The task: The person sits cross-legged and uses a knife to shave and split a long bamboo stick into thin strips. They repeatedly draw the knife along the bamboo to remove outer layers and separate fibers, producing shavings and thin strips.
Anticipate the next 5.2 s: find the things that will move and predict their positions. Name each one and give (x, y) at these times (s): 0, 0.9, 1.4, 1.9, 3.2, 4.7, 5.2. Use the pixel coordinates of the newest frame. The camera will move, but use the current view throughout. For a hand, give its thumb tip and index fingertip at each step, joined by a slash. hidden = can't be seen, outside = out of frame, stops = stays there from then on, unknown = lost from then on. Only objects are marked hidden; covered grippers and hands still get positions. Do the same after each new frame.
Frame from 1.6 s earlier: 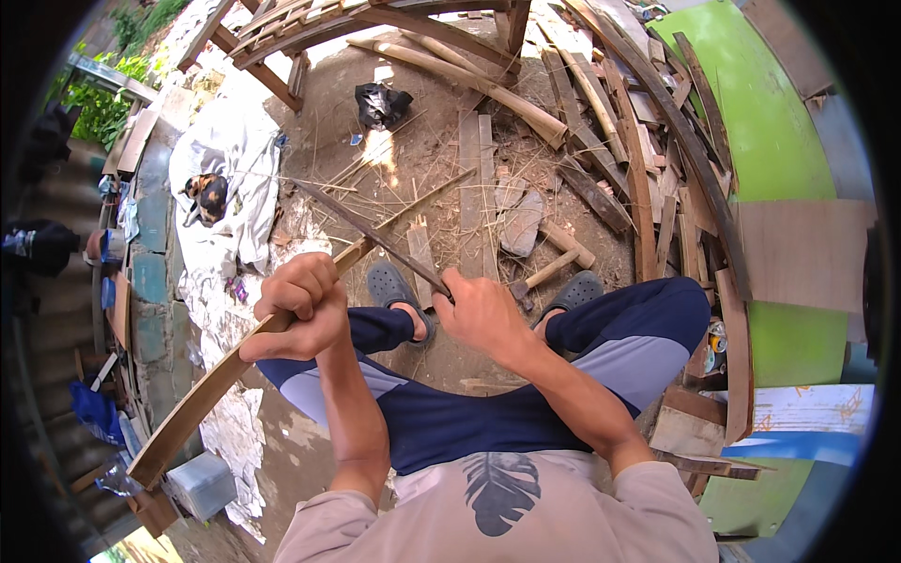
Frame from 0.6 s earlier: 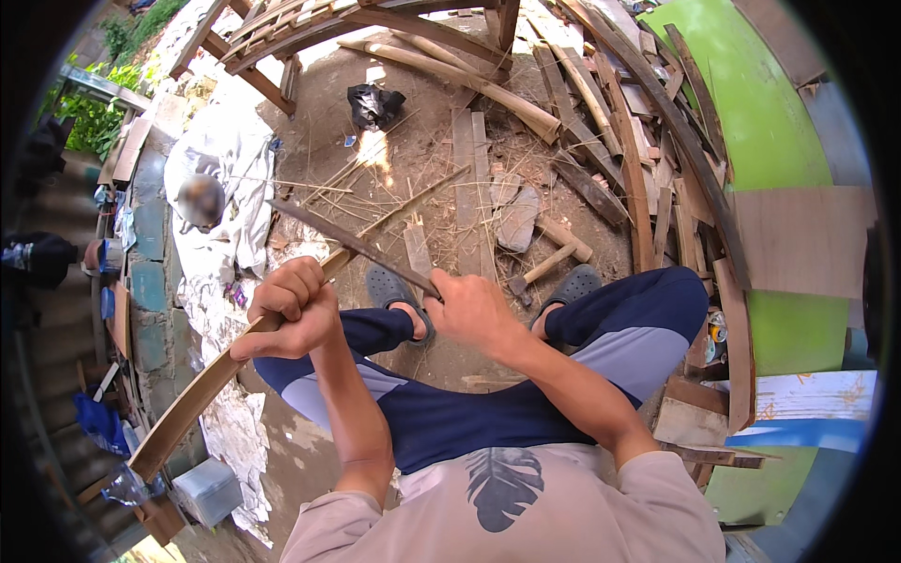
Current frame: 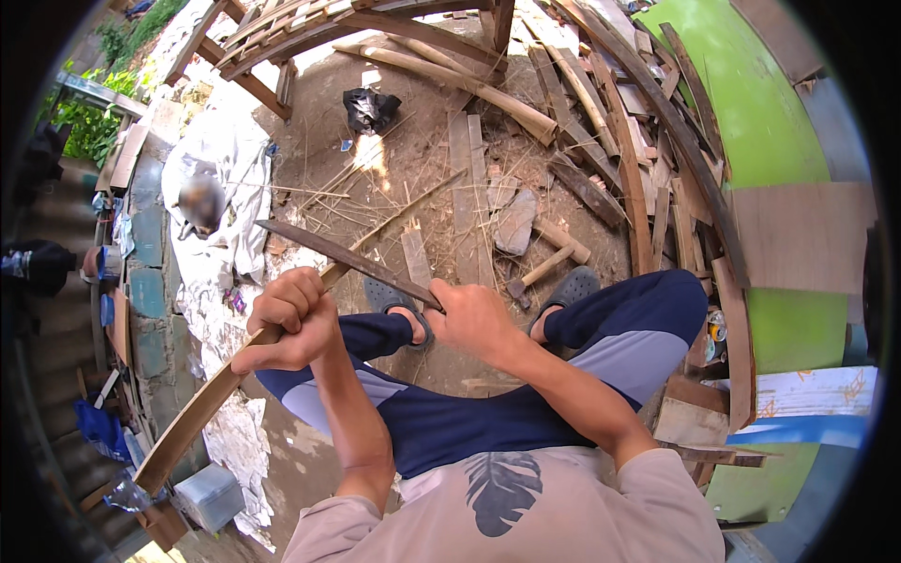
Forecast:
long bamboo strip: (329, 271) (320, 271) (312, 264) (302, 265) (300, 269) (285, 251) (276, 260)
long knife with wooden handle: (360, 263) (411, 225) (421, 218) (481, 209) (397, 227) (473, 186) (467, 196)
right hand: (435, 300)/(447, 293) (457, 260)/(466, 257) (463, 248)/(469, 244) (493, 243)/(501, 244) (459, 253)/(466, 251) (496, 208)/(503, 212) (507, 210)/(512, 211)

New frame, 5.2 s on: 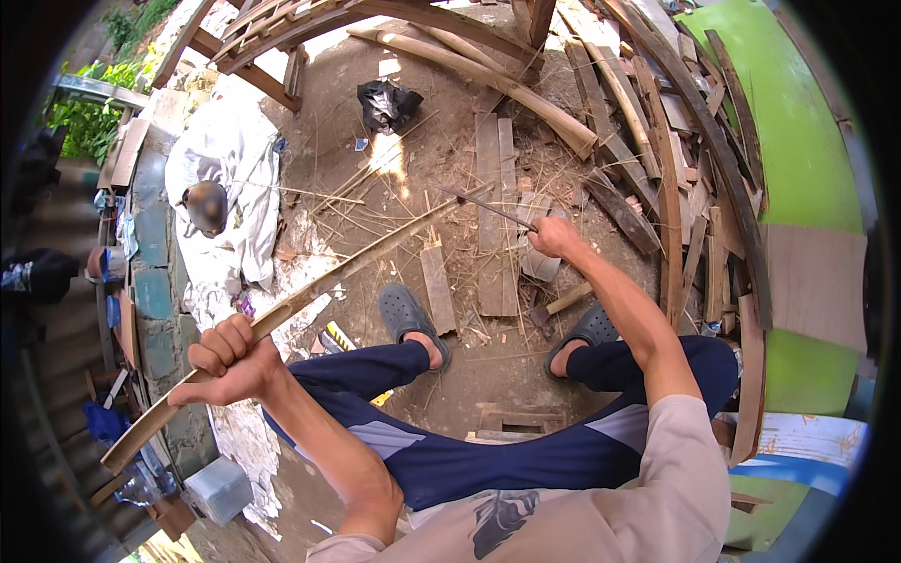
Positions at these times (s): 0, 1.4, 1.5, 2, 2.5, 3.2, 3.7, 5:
long bamboo strip: (282, 311) (327, 383) (333, 384) (328, 381) (322, 373) (329, 376) (326, 370) (317, 369)
long knife with wooden handle: (498, 211) (393, 319) (423, 297) (382, 322) (392, 306) (388, 302) (473, 259) (432, 267)
left hand: (168, 403)/(216, 367) (236, 480)/(276, 418) (242, 486)/(283, 424) (239, 491)/(279, 426) (234, 482)/(270, 422) (238, 488)/(275, 427) (231, 484)/(269, 421) (224, 478)/(262, 416)
right hand: (541, 232)/(546, 232) (456, 374)/(475, 368) (464, 358)/(482, 358) (449, 362)/(474, 364) (444, 357)/(470, 356) (455, 341)/(475, 346) (488, 305)/(504, 316) (479, 306)/(492, 314)

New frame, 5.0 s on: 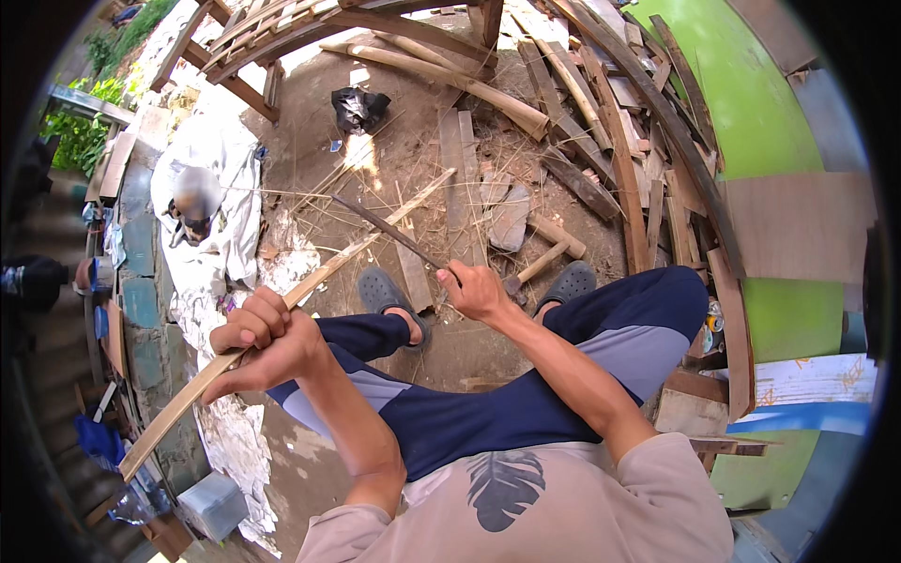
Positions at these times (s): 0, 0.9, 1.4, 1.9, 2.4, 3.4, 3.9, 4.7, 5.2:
long bamboo strip: (300, 291) (295, 292) (292, 287) (290, 290) (285, 293) (279, 294) (277, 285) (275, 272) (271, 259)
long knife with wooden handle: (401, 238) (400, 235) (442, 223) (420, 220) (412, 216) (463, 212) (399, 220) (489, 193) (479, 204)
left hand: (207, 409)/(248, 341) (201, 406)/(242, 341) (197, 402)/(238, 337) (192, 400)/(232, 337) (186, 402)/(225, 339) (185, 394)/(224, 338) (175, 391)/(210, 337) (166, 374)/(202, 323) (162, 366)/(191, 300)
right hand: (448, 267)/(462, 278) (445, 263)/(459, 271) (460, 260)/(472, 270) (448, 252)/(459, 262) (438, 247)/(454, 255) (477, 234)/(491, 246) (437, 237)/(458, 242) (506, 211)/(521, 227) (495, 216)/(517, 243)

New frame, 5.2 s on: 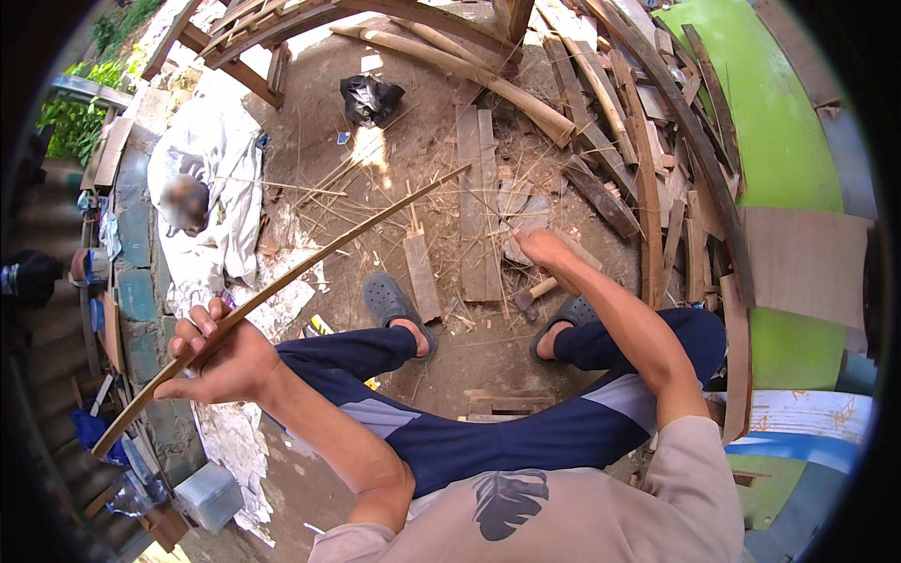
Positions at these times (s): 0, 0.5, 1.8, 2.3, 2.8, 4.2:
long bamboo strip: (270, 290) (304, 296) (316, 313) (307, 313) (299, 302) (308, 327)
long knife with wooden handle: (496, 215) (529, 217) (455, 254) (452, 253) (498, 256) (423, 259)
left hand: (162, 411)/(185, 342) (204, 381)/(252, 310) (183, 413)/(243, 350) (176, 399)/(235, 345) (167, 384)/(223, 335) (191, 412)/(247, 353)
right hand: (512, 230)/(533, 260) (542, 250)/(553, 281) (476, 288)/(485, 305) (478, 286)/(487, 299) (506, 275)/(515, 290) (454, 298)/(469, 311)

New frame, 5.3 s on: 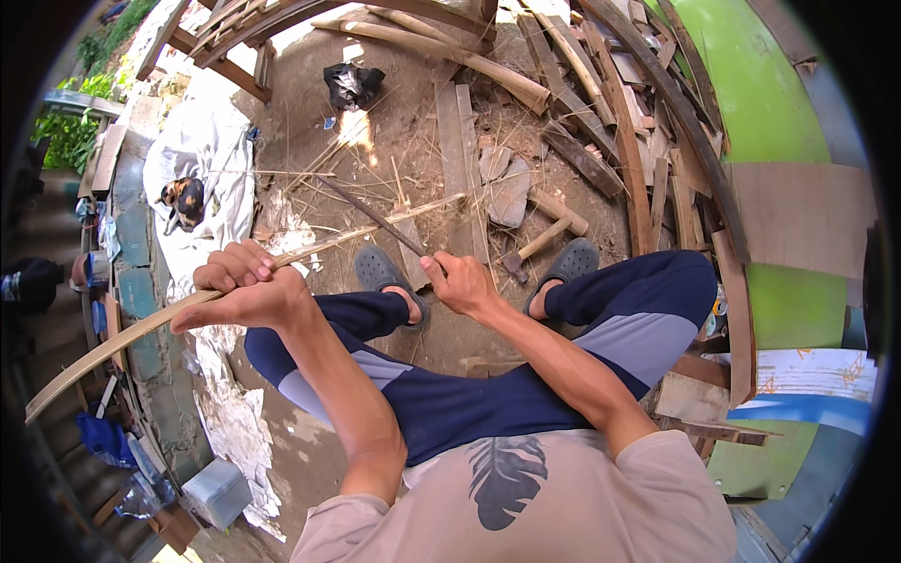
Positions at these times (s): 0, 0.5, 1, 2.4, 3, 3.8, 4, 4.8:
long bamboo strip: (284, 260) (276, 263) (280, 256) (284, 253) (276, 283) (268, 290) (277, 286) (258, 272)
long knife with wooden handle: (383, 224) (389, 226) (377, 225) (408, 218) (471, 173) (490, 126) (530, 122) (414, 175)
left hand: (173, 340)/(229, 289) (170, 339)/(223, 293) (170, 334)/(225, 285) (169, 333)/(226, 284) (144, 365)/(189, 327) (137, 385)/(156, 356) (134, 387)/(152, 359) (140, 308)/(166, 290)
right hand: (428, 256)/(442, 271) (424, 259)/(443, 272) (433, 260)/(450, 273) (451, 246)/(467, 263) (474, 223)/(482, 221) (492, 181)/(500, 181) (521, 173)/(530, 173) (457, 229)/(468, 219)

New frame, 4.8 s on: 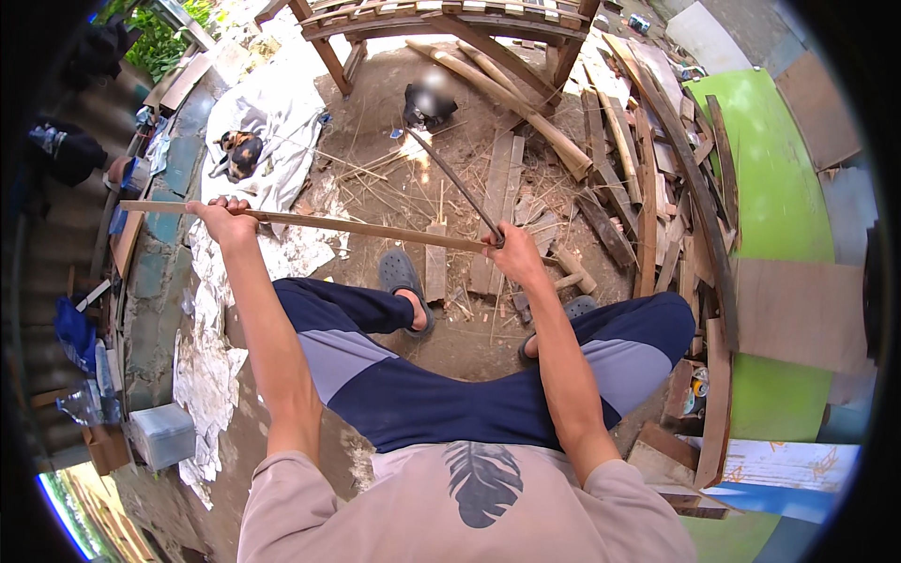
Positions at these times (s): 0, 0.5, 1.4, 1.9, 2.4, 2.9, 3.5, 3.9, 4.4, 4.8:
long bamboo strip: (310, 221) (319, 213) (305, 219) (301, 202) (329, 180) (382, 215) (406, 225) (405, 225) stops
long knife with wooden handle: (465, 193) (507, 197) (481, 210) (571, 201) (558, 230) (425, 226) (406, 227) (399, 227) (409, 226) (400, 237)
left hand: (185, 209)/(217, 205) (209, 187)/(233, 179) (213, 188)/(235, 183) (217, 187)/(249, 180) (271, 182)/(310, 157) (260, 238)/(324, 221) (315, 226)/(350, 250) (330, 219)/(350, 253) stops
right hand: (486, 249)/(497, 243) (486, 255)/(500, 246) (459, 269)/(474, 262) (533, 225)/(538, 231) (533, 248)/(531, 265) (454, 281)/(456, 255) (443, 294)/(446, 257) (447, 299)/(449, 262) stops

